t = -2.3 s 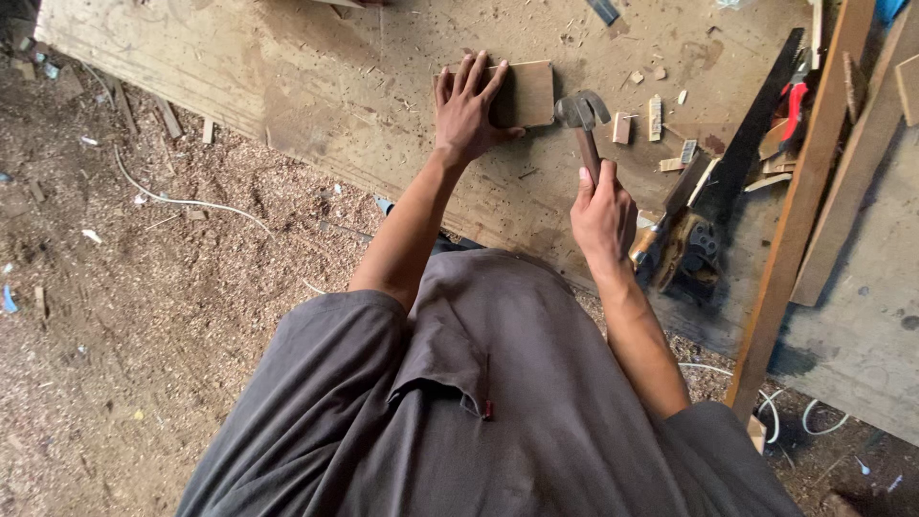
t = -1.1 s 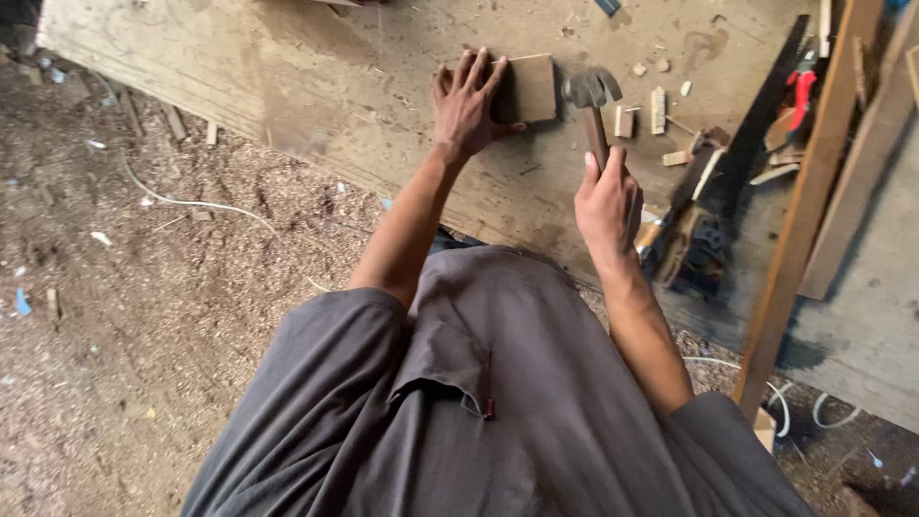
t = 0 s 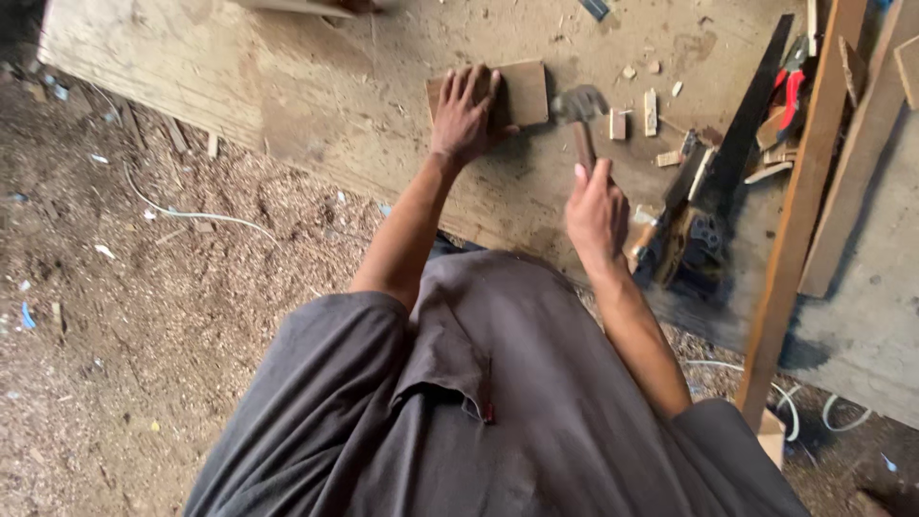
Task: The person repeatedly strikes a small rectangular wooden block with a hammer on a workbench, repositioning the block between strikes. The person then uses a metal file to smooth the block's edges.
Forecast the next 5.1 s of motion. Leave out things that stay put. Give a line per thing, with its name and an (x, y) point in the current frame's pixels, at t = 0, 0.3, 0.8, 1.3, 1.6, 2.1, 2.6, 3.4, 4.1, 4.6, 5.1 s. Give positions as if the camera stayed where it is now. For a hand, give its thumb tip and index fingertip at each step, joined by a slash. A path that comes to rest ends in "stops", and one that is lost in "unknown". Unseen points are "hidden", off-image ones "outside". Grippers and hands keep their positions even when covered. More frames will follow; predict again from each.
claw hammer with wooden handle: (583, 139) (622, 145) (598, 125) (612, 131) (591, 134) (561, 94) (559, 80) (562, 82) (602, 110) (564, 151) (563, 140)
small rectangular wooden block: (488, 98) (486, 98) (487, 92) (489, 122) (518, 132) (518, 135) (514, 126) (511, 134) (502, 130) (484, 106) (482, 105)
left hand: (516, 128)/(493, 67) (515, 129)/(493, 66) (512, 134)/(491, 63) (513, 120)/(445, 53) (501, 125)/(441, 77) (502, 128)/(486, 154) (503, 124)/(486, 154) (515, 125)/(470, 114) (515, 175)/(507, 99) (490, 150)/(469, 65) (485, 152)/(467, 66)
right hand: (578, 164)/(592, 169) (602, 179)/(636, 173) (588, 153)/(616, 143) (603, 157)/(616, 162) (585, 163)/(593, 173) (558, 118)/(570, 117) (555, 115)/(570, 109) (557, 121)/(567, 123) (591, 137)/(601, 140) (573, 177)/(580, 168) (574, 165)/(582, 154)

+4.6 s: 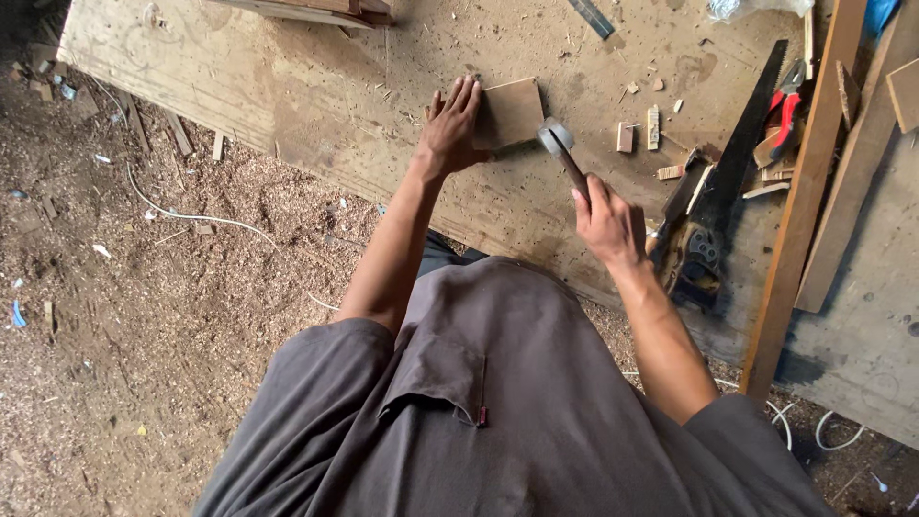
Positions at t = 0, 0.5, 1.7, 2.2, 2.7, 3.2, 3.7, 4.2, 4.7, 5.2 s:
claw hammer with wooden handle: (569, 164) (568, 153) (610, 147) (611, 153) (608, 158) (606, 159) (603, 165) (601, 166) (610, 163) (593, 143)
small rectangular wooden block: (490, 118) (489, 117) (496, 118) (497, 107) (499, 104) (499, 106) (497, 106) (498, 105) (497, 118) (501, 135)
left hand: (495, 161)/(476, 78) (490, 162)/(475, 78) (485, 158)/(483, 98) (494, 131)/(475, 119) (490, 123)/(483, 102) (492, 125)/(481, 104) (488, 125)/(480, 108) (489, 127)/(480, 105) (463, 111)/(484, 85) (517, 183)/(493, 97)
right hand: (577, 190)/(584, 180) (578, 177)/(587, 167) (604, 176)/(611, 181) (605, 178)/(611, 194) (601, 181)/(607, 197) (600, 184)/(601, 201) (596, 187)/(598, 206) (595, 190)/(596, 207) (604, 189)/(604, 205) (588, 168)/(594, 180)

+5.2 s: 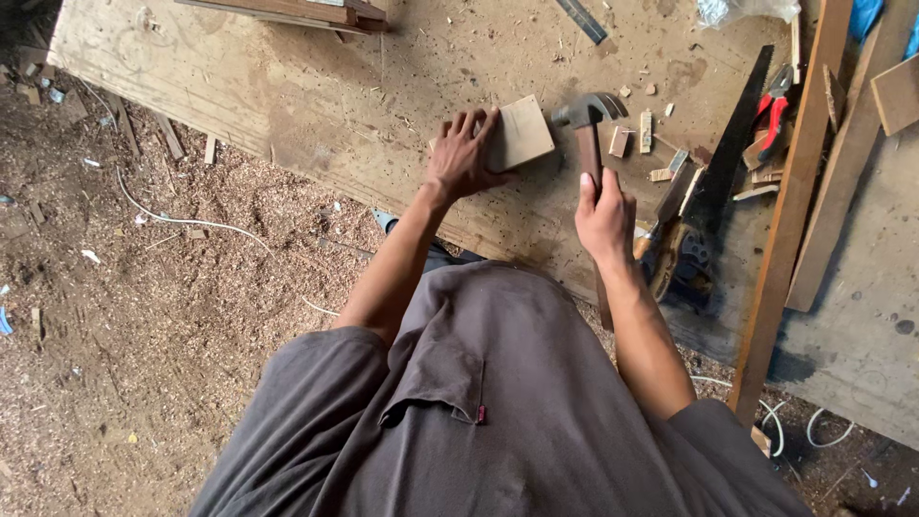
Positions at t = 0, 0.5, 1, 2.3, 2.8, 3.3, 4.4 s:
claw hammer with wooden handle: (589, 148) (570, 104) (567, 92) (598, 158) (592, 158) (574, 162) (521, 166)
small rectangular wooden block: (498, 139) (499, 139) (497, 140) (498, 137) (487, 164) (503, 123) (453, 130)
left hand: (514, 187)/(490, 102) (508, 180)/(493, 106) (509, 182)/(494, 106) (483, 138)/(509, 128) (478, 152)/(477, 122) (456, 107)/(486, 102) (415, 93)/(448, 110)
right hand: (584, 173)/(589, 185) (563, 132)/(575, 133) (562, 130)/(571, 130) (592, 178)/(598, 190) (587, 180)/(593, 194) (570, 186)/(575, 197) (529, 189)/(535, 184)

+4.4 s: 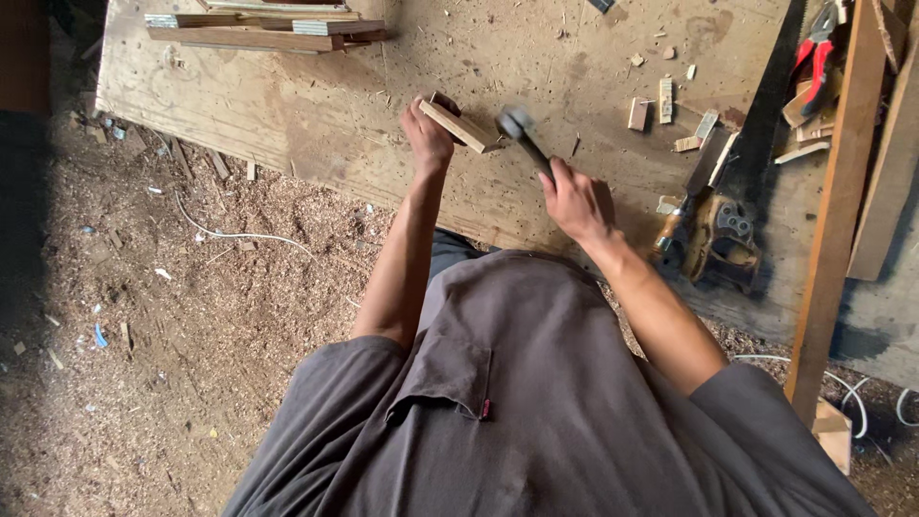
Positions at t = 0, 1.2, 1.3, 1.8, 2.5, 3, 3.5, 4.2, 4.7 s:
claw hammer with wooden handle: (533, 151) (581, 150) (582, 153) (587, 137) (560, 138) (564, 136) (583, 147) (588, 196) (582, 213)
small rectangular wooden block: (459, 125) (464, 146) (467, 148) (483, 137) (493, 144) (493, 149) (476, 139) (477, 128) (477, 128)
left hand: (416, 95)/(453, 106) (494, 180)/(432, 135) (494, 176)/(439, 128) (465, 148)/(465, 149) (470, 147)/(471, 141) (474, 163)/(472, 165) (471, 158)/(486, 124) (482, 180)/(481, 174) (545, 138)/(539, 143)
right hand: (544, 174)/(550, 168) (581, 178)/(589, 176) (583, 178)/(591, 176) (586, 166)/(596, 173) (566, 164)/(574, 168) (568, 165)/(580, 173) (587, 176)/(596, 186) (577, 218)/(581, 230) (567, 234)/(571, 252)

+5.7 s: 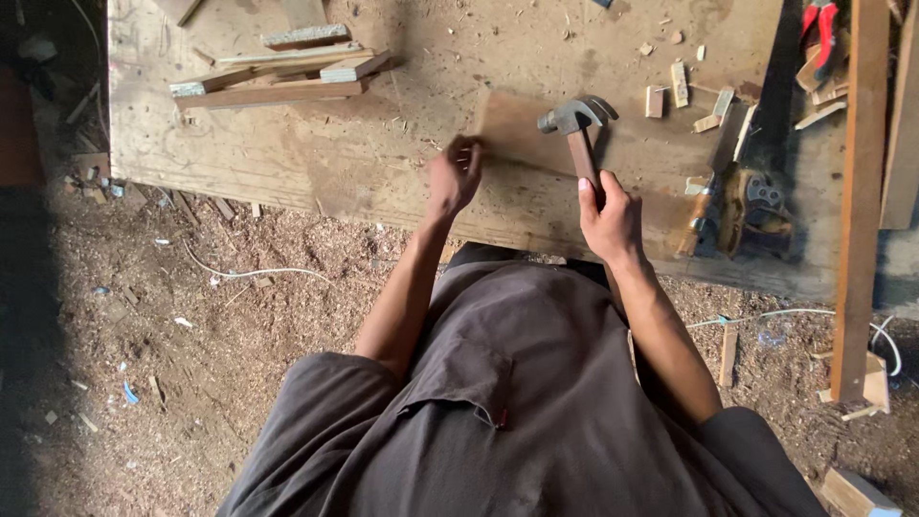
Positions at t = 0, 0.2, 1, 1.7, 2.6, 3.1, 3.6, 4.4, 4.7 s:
claw hammer with wooden handle: (582, 152) (581, 151) (582, 155) (579, 158) (576, 154) (571, 158) (543, 168) (536, 164) (550, 161)
small rectangular wooden block: (537, 134) (556, 130) stops
left hand: (475, 145)/(475, 145) (489, 139)/(488, 138) (494, 145)/(492, 144) (493, 141)/(494, 137) (485, 144)/(486, 137) (495, 146)/(498, 136) (494, 150)/(496, 141) (495, 158)/(498, 143) (487, 162)/(492, 142)
right hand: (582, 181)/(588, 186) (581, 179)/(589, 188) (582, 185)/(590, 196) (582, 183)/(591, 193) (578, 186)/(587, 195) (574, 187)/(580, 195) (553, 196)/(562, 194) (544, 194)/(554, 183) (554, 191)/(565, 185)

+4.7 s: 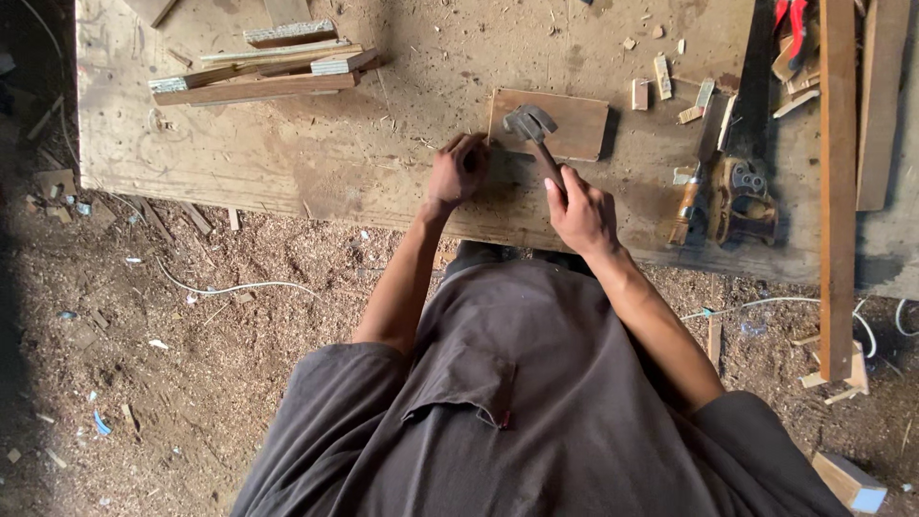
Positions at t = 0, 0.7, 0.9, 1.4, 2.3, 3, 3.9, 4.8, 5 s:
claw hammer with wooden handle: (543, 154) (607, 165) (619, 168) (618, 161) (575, 90) (560, 70) (561, 75) (559, 110) (575, 105)
small rectangular wooden block: (547, 125) (538, 130) (529, 110) (519, 115) (498, 112) (501, 114) (501, 126) (491, 142) (491, 141)
left hand: (481, 159)/(485, 139) (533, 160)/(557, 74) (540, 130)/(502, 38) (488, 117)/(531, 70) (513, 144)/(474, 81) (522, 147)/(474, 83) (513, 164)/(486, 93) (512, 178)/(484, 105) (512, 175)/(483, 106)
right hand: (548, 182)/(558, 177) (604, 194)/(611, 197) (614, 196)/(622, 201) (613, 187)/(619, 190) (580, 118)/(588, 121) (557, 96)/(564, 101) (568, 106)/(577, 113) (573, 136)/(587, 127) (585, 132)/(594, 123)

